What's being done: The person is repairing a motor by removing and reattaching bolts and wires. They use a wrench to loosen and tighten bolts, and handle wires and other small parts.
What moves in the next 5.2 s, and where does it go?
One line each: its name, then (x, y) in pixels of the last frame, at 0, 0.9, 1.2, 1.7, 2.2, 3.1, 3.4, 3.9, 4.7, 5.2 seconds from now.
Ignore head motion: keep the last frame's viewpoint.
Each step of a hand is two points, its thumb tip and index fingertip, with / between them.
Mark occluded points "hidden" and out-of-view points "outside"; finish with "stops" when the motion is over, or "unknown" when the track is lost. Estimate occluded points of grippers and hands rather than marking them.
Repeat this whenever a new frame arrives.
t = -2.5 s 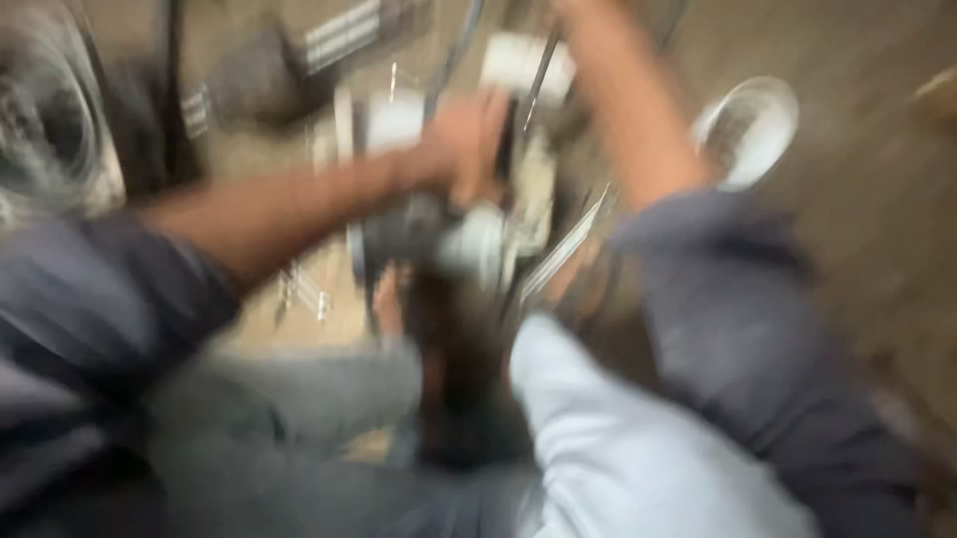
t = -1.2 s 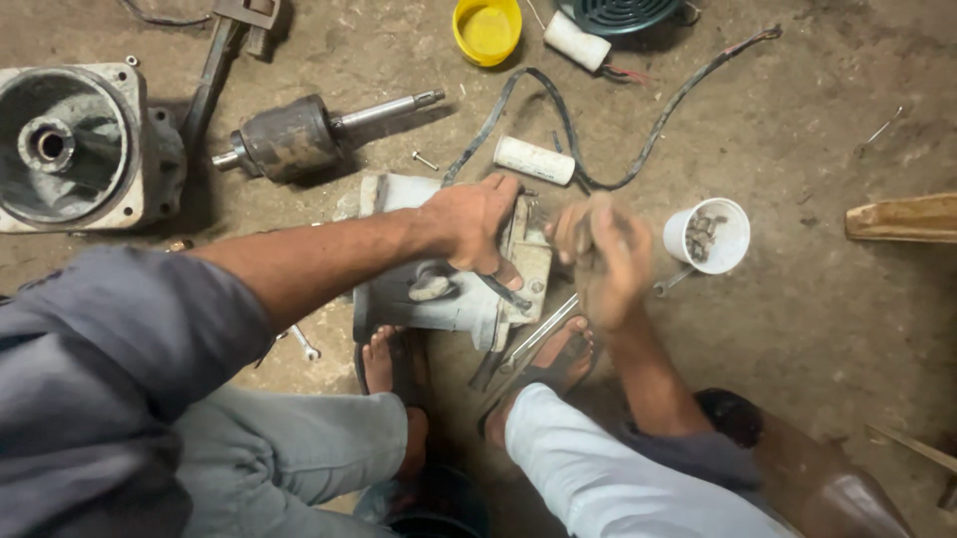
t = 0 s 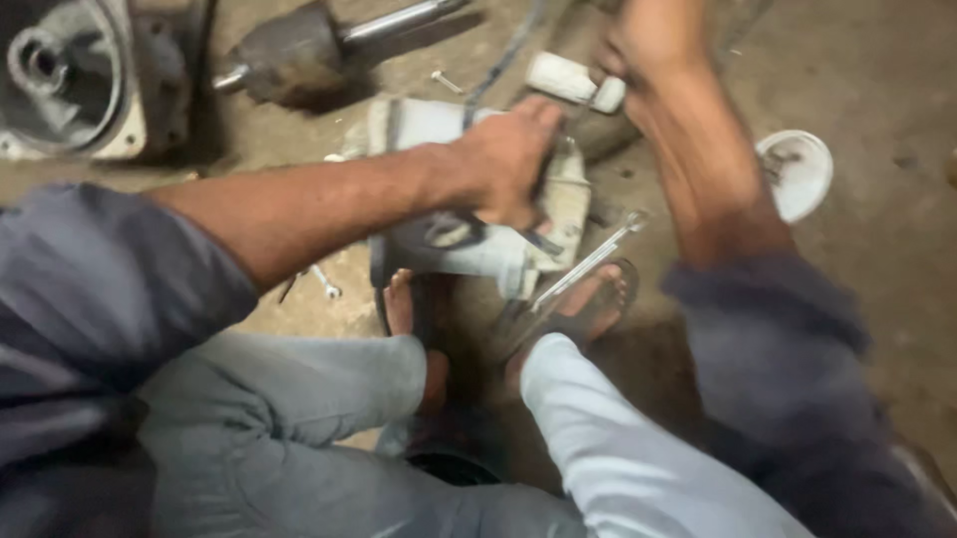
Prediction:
steel wrench: (592, 93) (637, 74) (619, 148) (583, 187) (602, 189) (606, 120) (586, 132) (589, 111) (593, 83) (596, 80)
grey motor with black cable: (471, 197) (472, 203) (472, 200) (469, 204) (464, 225) (460, 218) (467, 213) (473, 195) (465, 208) (465, 202)
left hand: (543, 222)/(560, 112) (540, 230)/(570, 98) (541, 227)/(573, 95) (542, 224)/(545, 110) (539, 187)/(509, 196) (537, 233)/(514, 227) (556, 172)/(526, 132) (589, 184)/(554, 123) (592, 199)/(554, 104) (592, 198)/(557, 103)
right hand: outside outside (710, 78)/(651, 133) (626, 152)/(590, 195) (648, 135)/(605, 177) outside/(642, 18) (588, 19)/(584, 52) outside/(583, 45) outside outside

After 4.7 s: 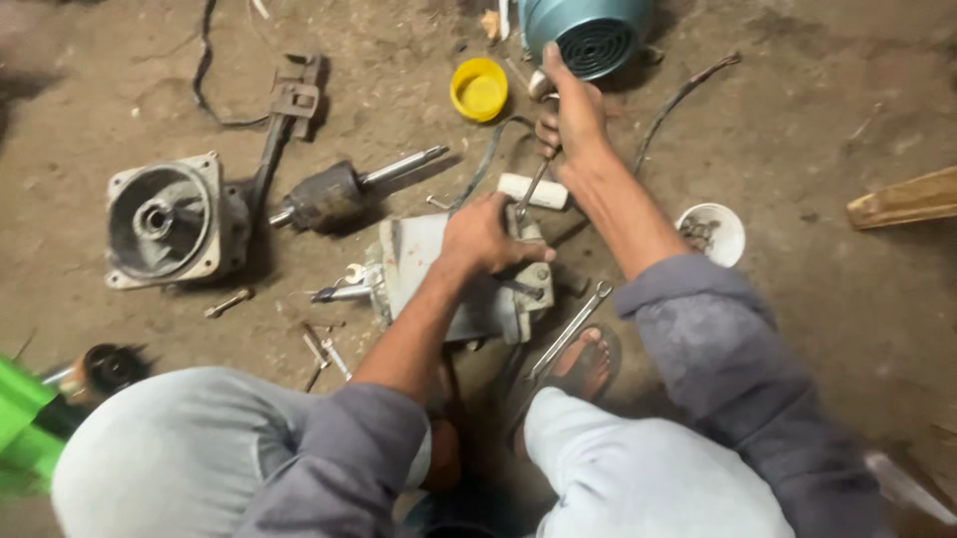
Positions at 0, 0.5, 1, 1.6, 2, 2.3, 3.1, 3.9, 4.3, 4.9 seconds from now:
steel wrench: (535, 182) (536, 180) (570, 160) (550, 200) (546, 215) (532, 217) (535, 169) (540, 191) (535, 217) (525, 178)
right hand: (557, 57)/(549, 101) (548, 59)/(549, 89) (616, 66)/(598, 91) (596, 146)/(569, 181) (564, 164)/(559, 198) (546, 169)/(551, 173) (548, 44)/(546, 78) (592, 114)/(570, 140) (603, 153)/(575, 201) (504, 71)/(521, 75)

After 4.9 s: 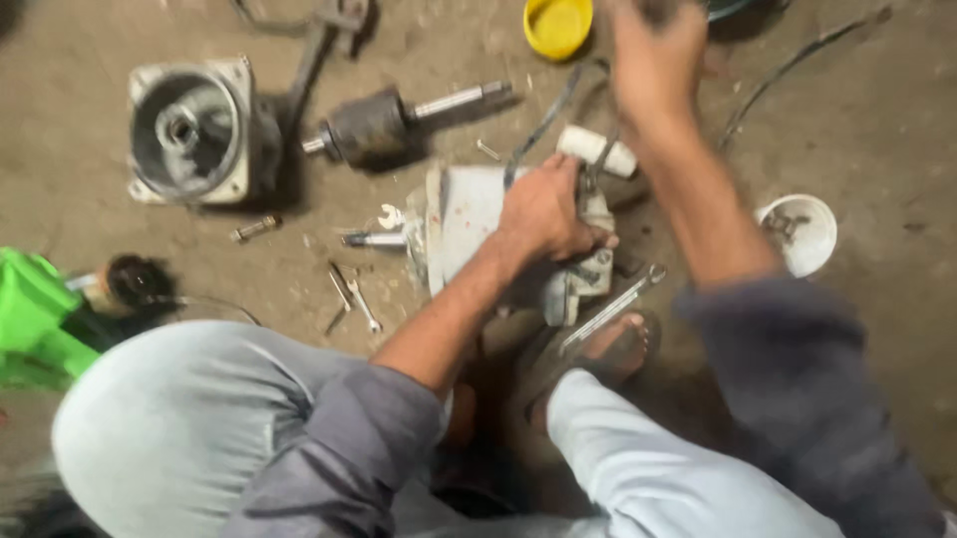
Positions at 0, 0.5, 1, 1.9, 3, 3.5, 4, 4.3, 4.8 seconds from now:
steel wrench: (607, 146) (678, 88) (625, 178) (588, 133) (619, 168) (636, 172) (626, 175) (620, 179) (605, 152)
right hand: (612, 5)/(630, 12) outside (748, 81)/(690, 119) outside (689, 63)/(645, 107) (718, 88)/(648, 143) (713, 101)/(653, 140) (689, 117)/(635, 158) (664, 76)/(650, 85)

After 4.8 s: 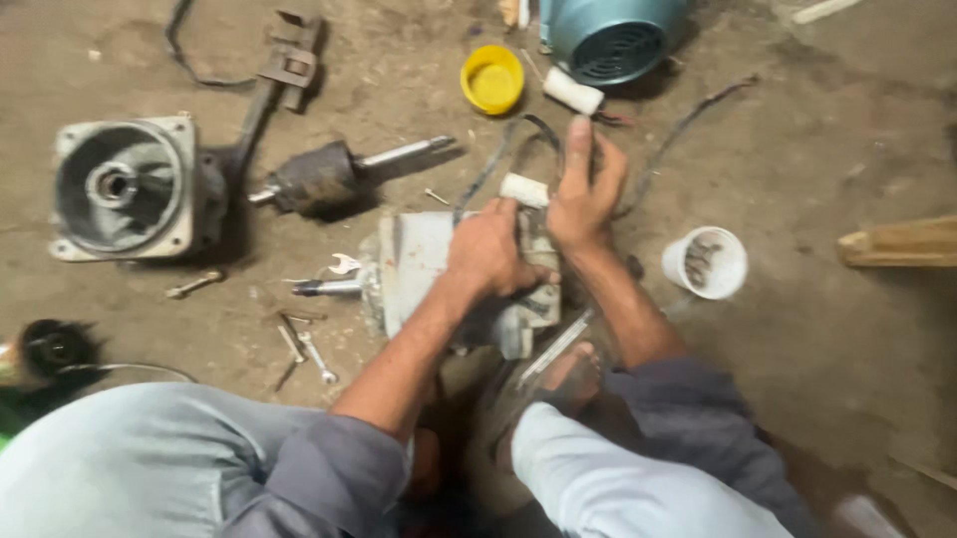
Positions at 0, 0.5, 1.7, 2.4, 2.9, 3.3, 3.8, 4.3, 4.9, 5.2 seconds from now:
steel wrench: (545, 196) (535, 181) (567, 199) (565, 254) (541, 273) (542, 276) (534, 166) (550, 176) (573, 144) (549, 193)
left hand: (555, 280)/(512, 213) (545, 281)/(511, 217) (545, 280)/(512, 207) (550, 277)/(515, 204) (530, 270)/(512, 206) (529, 264)/(512, 203) (541, 274)/(512, 210) stops
right hand: (589, 131)/(578, 138) (541, 65)/(536, 105) (654, 113)/(592, 162) (622, 243)/(595, 285) (553, 272)/(534, 295) (560, 281)/(546, 305) (527, 30)/(525, 46) (585, 54)/(568, 94) (615, 6)/(598, 44) (612, 104)/(583, 138)

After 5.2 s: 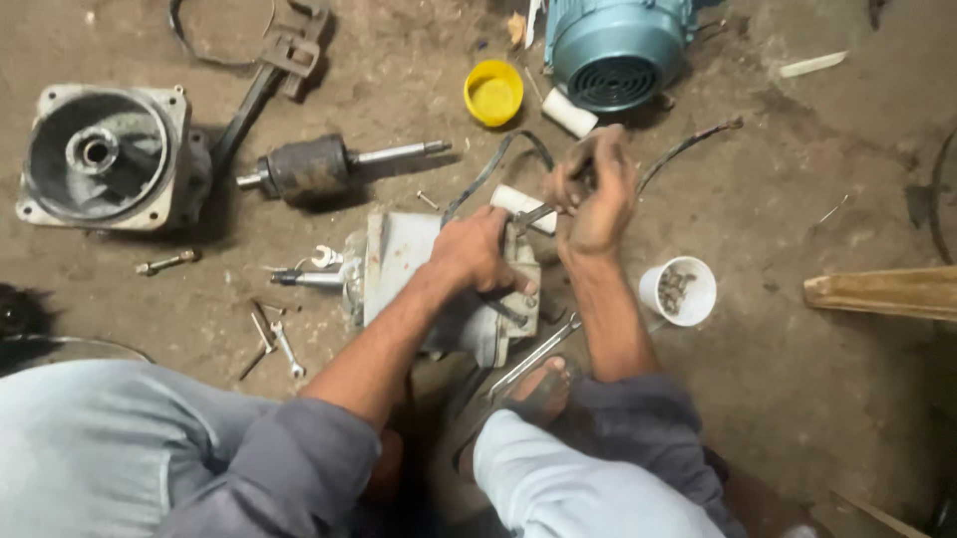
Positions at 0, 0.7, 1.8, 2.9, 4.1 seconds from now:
steel wrench: (540, 211) (538, 231) (545, 195) (534, 262) (537, 259)
left hand: (529, 289)/(506, 217) (525, 289)/(504, 218) (525, 287)/(495, 213) (527, 288)/(496, 214) (526, 255)/(511, 240)
right hand: (606, 134)/(576, 162) (580, 193)/(570, 232) (608, 72)/(589, 115) (561, 250)/(542, 270) (626, 315)/(606, 282)

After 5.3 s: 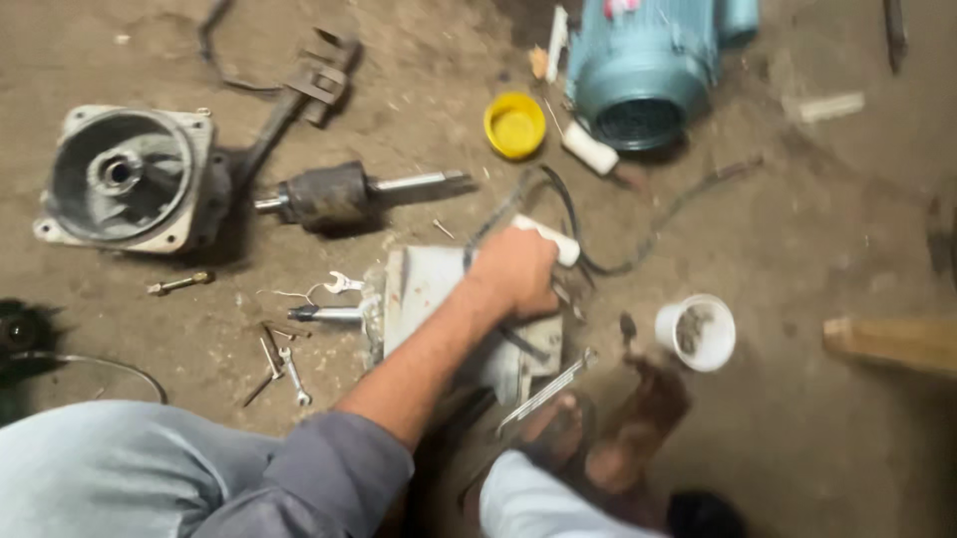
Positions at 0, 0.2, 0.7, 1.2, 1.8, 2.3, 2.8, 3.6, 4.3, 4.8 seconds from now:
steel wrench: (564, 294) (563, 288) (560, 271) (564, 278) (565, 270) (565, 260) (558, 255) (546, 247) (580, 264) (561, 238)
left hand: (548, 290)/(539, 271) (555, 278)/(543, 267) (545, 289)/(532, 257) (558, 284)/(540, 253) (556, 278)/(545, 258) (549, 273)/(540, 251) (556, 269)/(532, 249) (512, 258)/(523, 241) (499, 252)/(514, 240) (500, 239)/(513, 242)
right hand: (630, 332)/(645, 288) (564, 249)/(587, 209) (555, 290)/(572, 260) (606, 310)/(630, 264) (603, 304)/(702, 243) (588, 289)/(670, 223) (552, 233)/(635, 167) (552, 176)/(543, 184) (682, 204)/(635, 220) (612, 133)/(587, 174)

